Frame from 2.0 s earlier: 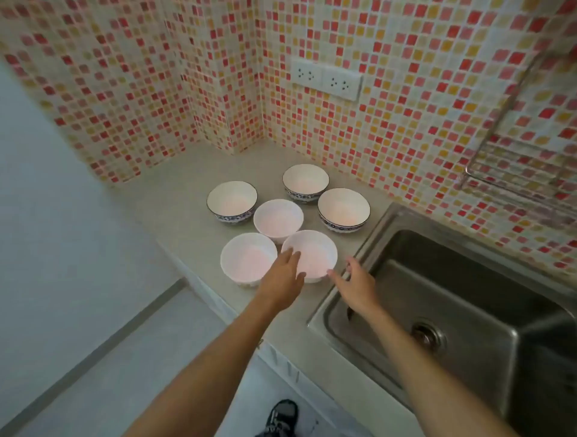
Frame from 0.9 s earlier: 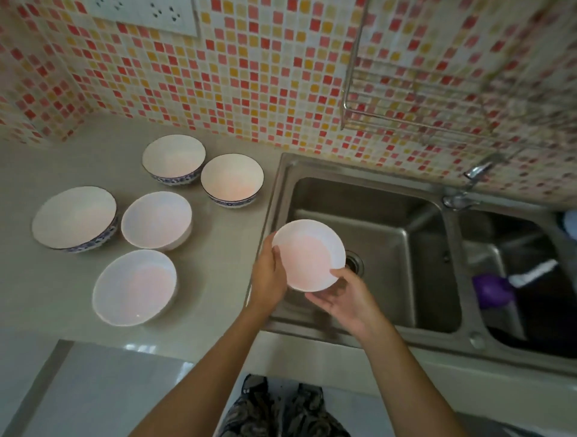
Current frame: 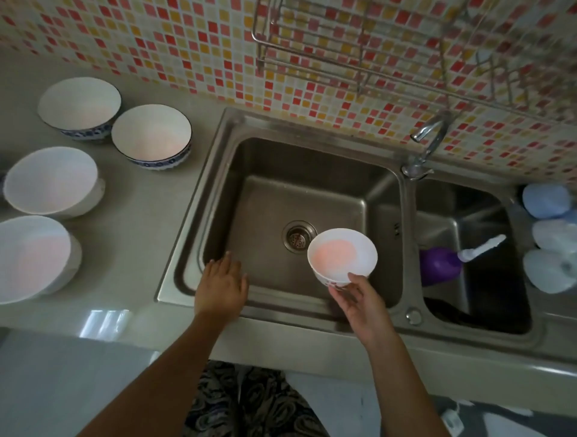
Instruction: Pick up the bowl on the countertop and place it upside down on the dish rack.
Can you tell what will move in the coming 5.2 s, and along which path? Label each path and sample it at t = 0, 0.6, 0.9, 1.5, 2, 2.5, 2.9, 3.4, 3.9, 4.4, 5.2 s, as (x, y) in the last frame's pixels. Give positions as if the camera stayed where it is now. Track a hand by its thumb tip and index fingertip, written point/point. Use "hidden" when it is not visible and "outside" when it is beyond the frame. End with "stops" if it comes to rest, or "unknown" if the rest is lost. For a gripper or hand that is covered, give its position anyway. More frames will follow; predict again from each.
white bowl with cartoon print: (343, 257) (339, 249) (337, 249) (325, 256) (324, 259) (344, 241) (429, 124) outside (421, 24) (407, 41) (417, 38)
left hand: (245, 273)/(237, 264) (249, 273)/(239, 246) (250, 272)/(240, 245) (249, 271)/(238, 243) (248, 269)/(237, 242) (253, 244)/(246, 220) (354, 80)/(362, 22) (391, 55)/(371, 2) (387, 60)/(373, 3) (391, 60)/(371, 3) (349, 91)/(332, 37)
right hand: (344, 277)/(340, 274) (336, 270)/(349, 260) (330, 271)/(350, 259) (320, 289)/(344, 257) (326, 294)/(341, 256) (358, 255)/(356, 257) (477, 144)/(443, 149) outside (429, 69)/outside (425, 82)/(432, 13) (416, 61)/(445, 29)

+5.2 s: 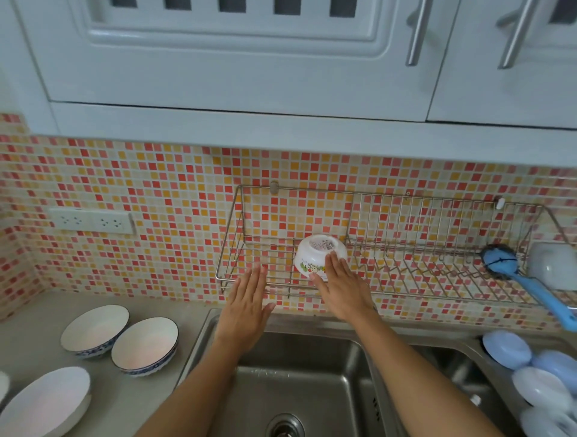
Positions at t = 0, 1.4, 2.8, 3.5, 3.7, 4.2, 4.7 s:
white bowl with cartoon print: hidden outside outside outside outside outside (266, 396)
left hand: (274, 300)/(261, 271) outside outside outside outside outside (209, 382)/(211, 354)
right hand: (313, 276)/(330, 254) outside outside outside outside outside (290, 396)/(295, 400)

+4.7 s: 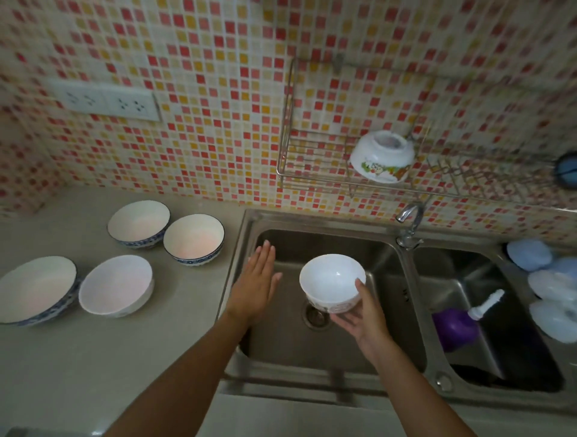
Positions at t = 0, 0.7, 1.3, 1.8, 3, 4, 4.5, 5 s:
white bowl with cartoon print: (333, 283) (348, 138) (319, 149) stops
white bowl with cartoon print: (116, 286) (116, 286) (116, 286) (116, 286) (116, 286) (129, 285) (216, 274) (319, 307)
left hand: (281, 270)/(272, 246) (306, 175)/(297, 145) (304, 174)/(295, 143) (304, 176)/(292, 147) (256, 215)/(238, 187) (91, 284)/(72, 273) (175, 258)/(186, 258) (272, 295)/(263, 278)
right hand: (352, 284)/(351, 286) (364, 135)/(372, 136) (324, 169)/(329, 127) (323, 159)/(332, 128) (315, 214)/(328, 188) (152, 295)/(151, 285) (221, 288)/(227, 275) (324, 326)/(328, 317)

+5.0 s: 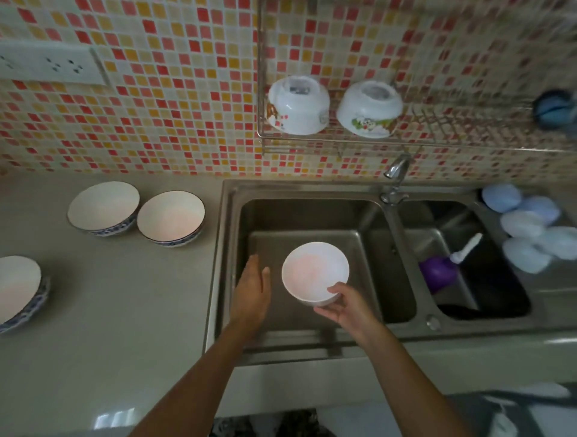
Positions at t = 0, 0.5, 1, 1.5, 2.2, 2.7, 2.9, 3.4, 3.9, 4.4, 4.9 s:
white bowl with cartoon print: (316, 273) (355, 291) (352, 287) (348, 286) (339, 290) (337, 257) (339, 232) (349, 145) (344, 65) (298, 100) (294, 104)
left hand: (267, 268)/(255, 253) (290, 321)/(275, 300) (291, 322)/(273, 301) (291, 322)/(272, 301) (289, 320)/(273, 299) (284, 262)/(266, 246) (290, 211)/(275, 183) (291, 145)/(278, 112) (290, 145)/(278, 109) (293, 145)/(278, 108) (296, 141)/(276, 108)
right hand: (323, 291)/(325, 282) (362, 306)/(365, 293) (350, 302)/(368, 288) (338, 314)/(362, 283) (344, 321)/(352, 285) (348, 259)/(355, 257) (358, 235)/(353, 238) (379, 149)/(371, 147) (331, 84)/(369, 41) (310, 123)/(306, 67) (303, 112)/(312, 65)

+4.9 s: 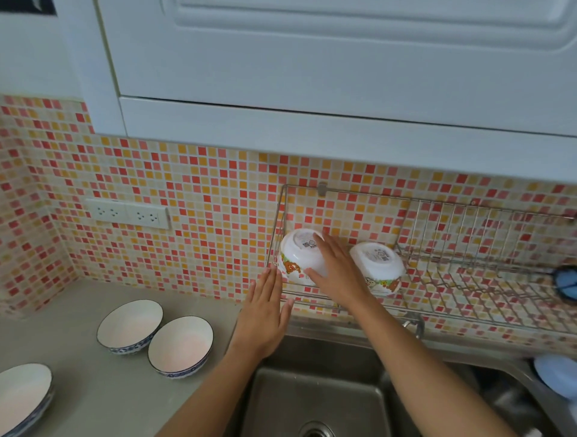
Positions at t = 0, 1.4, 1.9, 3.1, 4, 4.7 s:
blue-patterned bowl with dark rim: (180, 346) (180, 346) (180, 346) (181, 358) (317, 425) outside
left hand: (292, 297)/(279, 267) (322, 261)/(311, 234) (271, 314)/(262, 286) (154, 354)/(152, 351) (270, 435)/(265, 414) outside
right hand: (305, 269)/(315, 233) (363, 279)/(383, 251) (347, 289)/(358, 269) (198, 377)/(205, 361) outside/(324, 436) outside

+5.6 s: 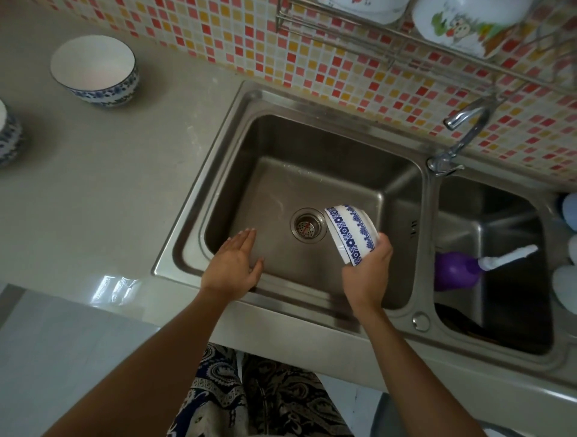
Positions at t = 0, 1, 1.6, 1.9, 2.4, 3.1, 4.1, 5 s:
blue-patterned bowl with dark rim: (352, 234) (560, 49) outside outside outside outside outside hidden
left hand: (263, 255)/(253, 225) (401, 32)/outside (405, 25)/outside (410, 24)/outside (407, 25)/outside (425, 36)/outside outside outside
right hand: (349, 267)/(377, 236) (550, 120)/(539, 80) outside outside (470, 36)/outside (476, 55)/outside (392, 41)/(425, 8) outside

